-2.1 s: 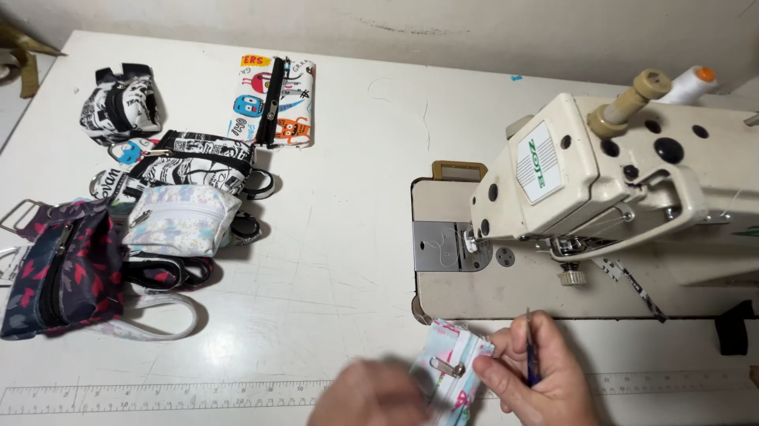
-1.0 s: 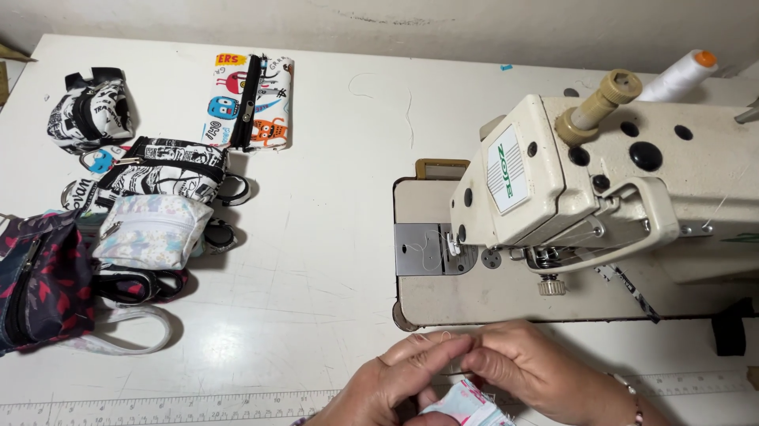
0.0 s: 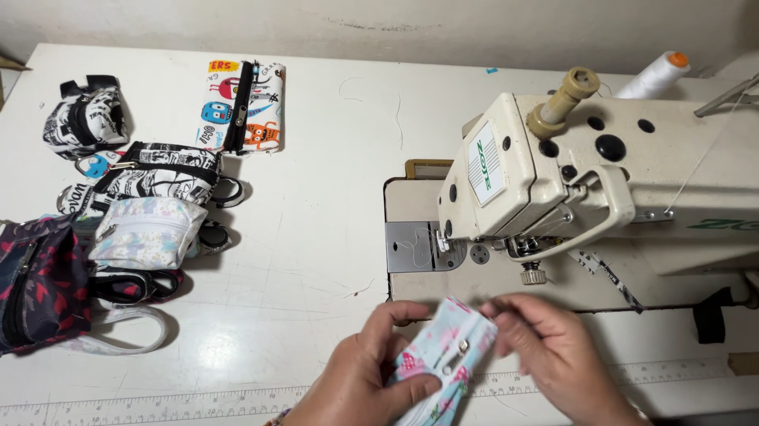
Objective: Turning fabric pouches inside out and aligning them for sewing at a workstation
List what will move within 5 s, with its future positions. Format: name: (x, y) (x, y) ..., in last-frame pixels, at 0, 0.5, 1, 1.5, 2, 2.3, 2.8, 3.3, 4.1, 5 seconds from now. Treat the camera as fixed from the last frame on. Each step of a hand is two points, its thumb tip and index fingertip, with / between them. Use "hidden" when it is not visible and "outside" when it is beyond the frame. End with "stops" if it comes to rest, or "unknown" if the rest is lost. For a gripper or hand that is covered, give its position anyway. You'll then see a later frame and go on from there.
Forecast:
light blue and pink zipper pouch: (442, 367) (472, 415) (439, 414) (459, 396) (457, 396) (447, 389) (433, 387) (410, 369) (400, 354) (423, 346)
left hand: (438, 388)/(431, 314) outside outside/(438, 403) (414, 389)/(417, 376) (420, 396)/(422, 377) (406, 386)/(420, 354) (403, 399)/(408, 376) (389, 374)/(388, 331) (413, 410)/(401, 376) (389, 326)/(386, 333)
right hand: (498, 322)/(487, 308) (504, 396)/(479, 369) outside/(467, 409) (519, 401)/(522, 397) (513, 349)/(501, 346) (515, 334)/(512, 325) outside/(517, 354) (454, 375)/(468, 370) (419, 360)/(425, 341) (421, 365)/(433, 359)

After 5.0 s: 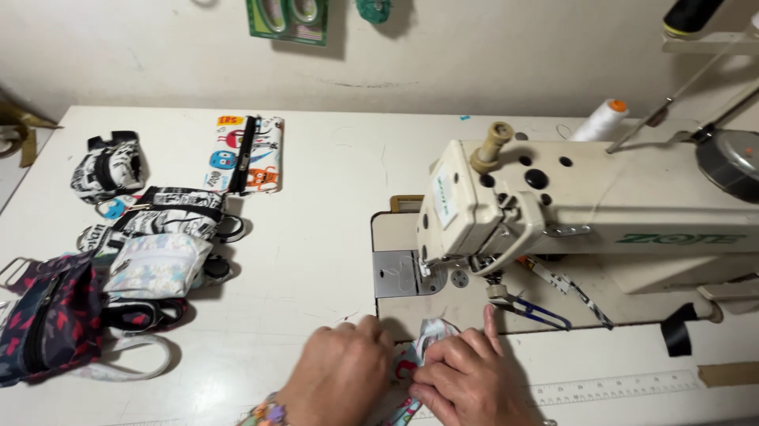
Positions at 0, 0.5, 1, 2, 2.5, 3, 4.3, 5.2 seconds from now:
light blue and pink zipper pouch: (412, 367) (408, 361) (425, 372) (417, 369) (425, 364) (414, 393) (421, 404) (421, 409)
left hand: (380, 350)/(378, 358) (435, 393)/(424, 398) (410, 411)/(405, 401) (402, 421)/(398, 399) outside (400, 393)/(398, 396) (373, 380)/(363, 359) (418, 398)/(411, 411)
right hand: (409, 383)/(421, 377) (442, 420)/(443, 412) (555, 254)/(577, 297) (522, 329)/(514, 309) (440, 390)/(417, 375) (436, 398)/(426, 395) (443, 384)/(435, 381) (442, 397)/(439, 386)

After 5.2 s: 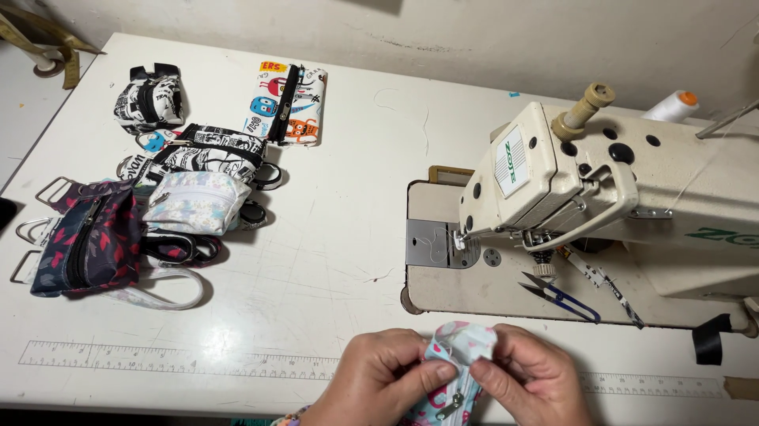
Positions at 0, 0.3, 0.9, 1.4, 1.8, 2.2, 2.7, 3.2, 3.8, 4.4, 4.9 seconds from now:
light blue and pink zipper pouch: (451, 379) (448, 382) outside outside (453, 390) (459, 364) (454, 348) (459, 337) (454, 302) (461, 319) (453, 323)
left hand: (452, 368)/(442, 379) (466, 374)/(456, 375) (425, 415)/outside outside (473, 375)/(467, 343) (459, 329)/(473, 294) (442, 293)/(447, 271) (459, 335)/(466, 312) (463, 340)/(473, 313) (459, 286)/(468, 263) (446, 288)/(439, 271)
right hand: (472, 370)/(469, 360) (466, 359)/(481, 384) outside outside (470, 355)/(486, 356) (469, 329)/(487, 337) (465, 318)/(464, 304) (468, 325)/(460, 293) (471, 298)/(470, 283) (475, 296)/(472, 282) (474, 293)/(476, 295)

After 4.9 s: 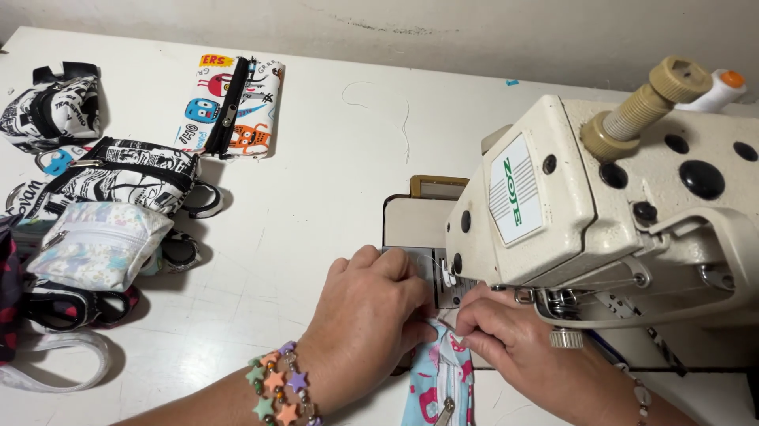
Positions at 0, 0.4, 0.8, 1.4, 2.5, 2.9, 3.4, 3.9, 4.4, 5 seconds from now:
light blue and pink zipper pouch: (441, 381) (443, 387) (442, 388) (443, 389) (444, 385) (440, 383) (397, 401) (383, 377) (378, 368) (375, 365)
left hand: (432, 334)/(422, 313) (428, 333)/(426, 334) (425, 326)/(424, 332) (422, 328)/(436, 324) (417, 371)/(401, 392) (414, 386)/(425, 360) (398, 334)/(421, 320) (380, 407)/(378, 401) (389, 402)/(387, 401) (393, 411)/(391, 410)
right hand: (468, 336)/(470, 340) (474, 341)/(467, 346) (467, 345)/(475, 351) (463, 342)/(473, 342) (461, 373)/(461, 371) (455, 380)/(469, 380) (455, 396)/(461, 387) (443, 409)/(441, 392) (442, 405)/(440, 394) (433, 410)/(439, 392)

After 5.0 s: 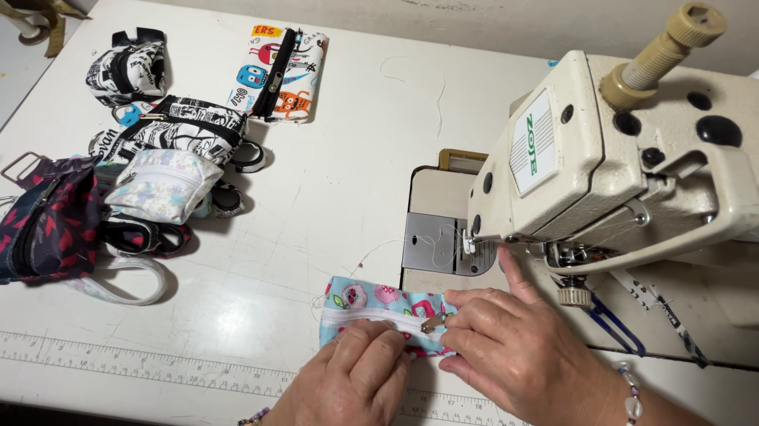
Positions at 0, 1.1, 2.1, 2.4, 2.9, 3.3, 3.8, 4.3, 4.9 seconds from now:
light blue and pink zipper pouch: (389, 316) (378, 332) (383, 318) (382, 320) (383, 310) (388, 310) (385, 311) (379, 304) (417, 289)
left hand: (402, 356)/(400, 357) (572, 342)/(563, 340) (407, 358)/(406, 357) (417, 371)/(402, 383) (427, 360)/(433, 356) (418, 362)/(441, 351) (411, 357)/(441, 342) (443, 342)/(440, 342) (425, 294)/(412, 291)
right hand: (440, 363)/(447, 347) (463, 336)/(452, 328) (450, 354)/(435, 344) (451, 356)/(434, 344) (457, 353)/(459, 357) (470, 333)/(475, 340) (447, 323)/(440, 310) (445, 351)/(452, 321) (463, 319)/(468, 292)

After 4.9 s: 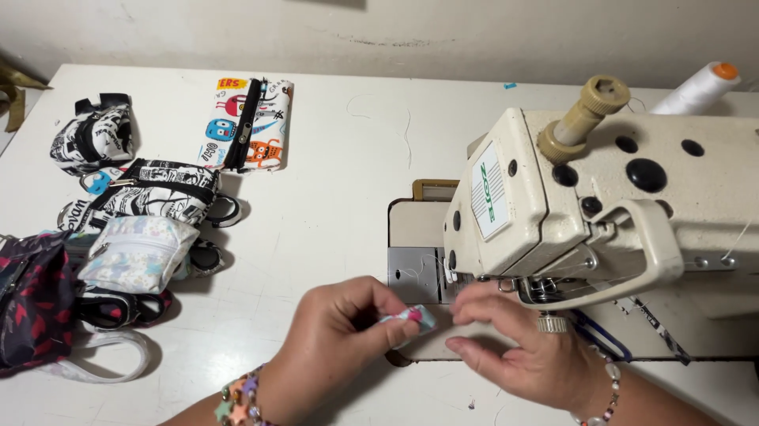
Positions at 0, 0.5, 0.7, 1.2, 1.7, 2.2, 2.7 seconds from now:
light blue and pink zipper pouch: (407, 322) (408, 321) (412, 320) (417, 321) (416, 321) (416, 324) (428, 342)
left hand: (415, 327)/(402, 325) (417, 325)/(403, 326) (420, 325)/(404, 327) (421, 329)/(405, 329) (420, 327)/(403, 329) (420, 331)/(406, 330) (437, 353)/(425, 347)
right hand: (455, 347)/(457, 320) (388, 359)/(423, 342) (411, 350)/(423, 337) (442, 343)/(438, 329) (428, 361)/(428, 345) (387, 383)/(432, 338) (443, 335)/(436, 324)

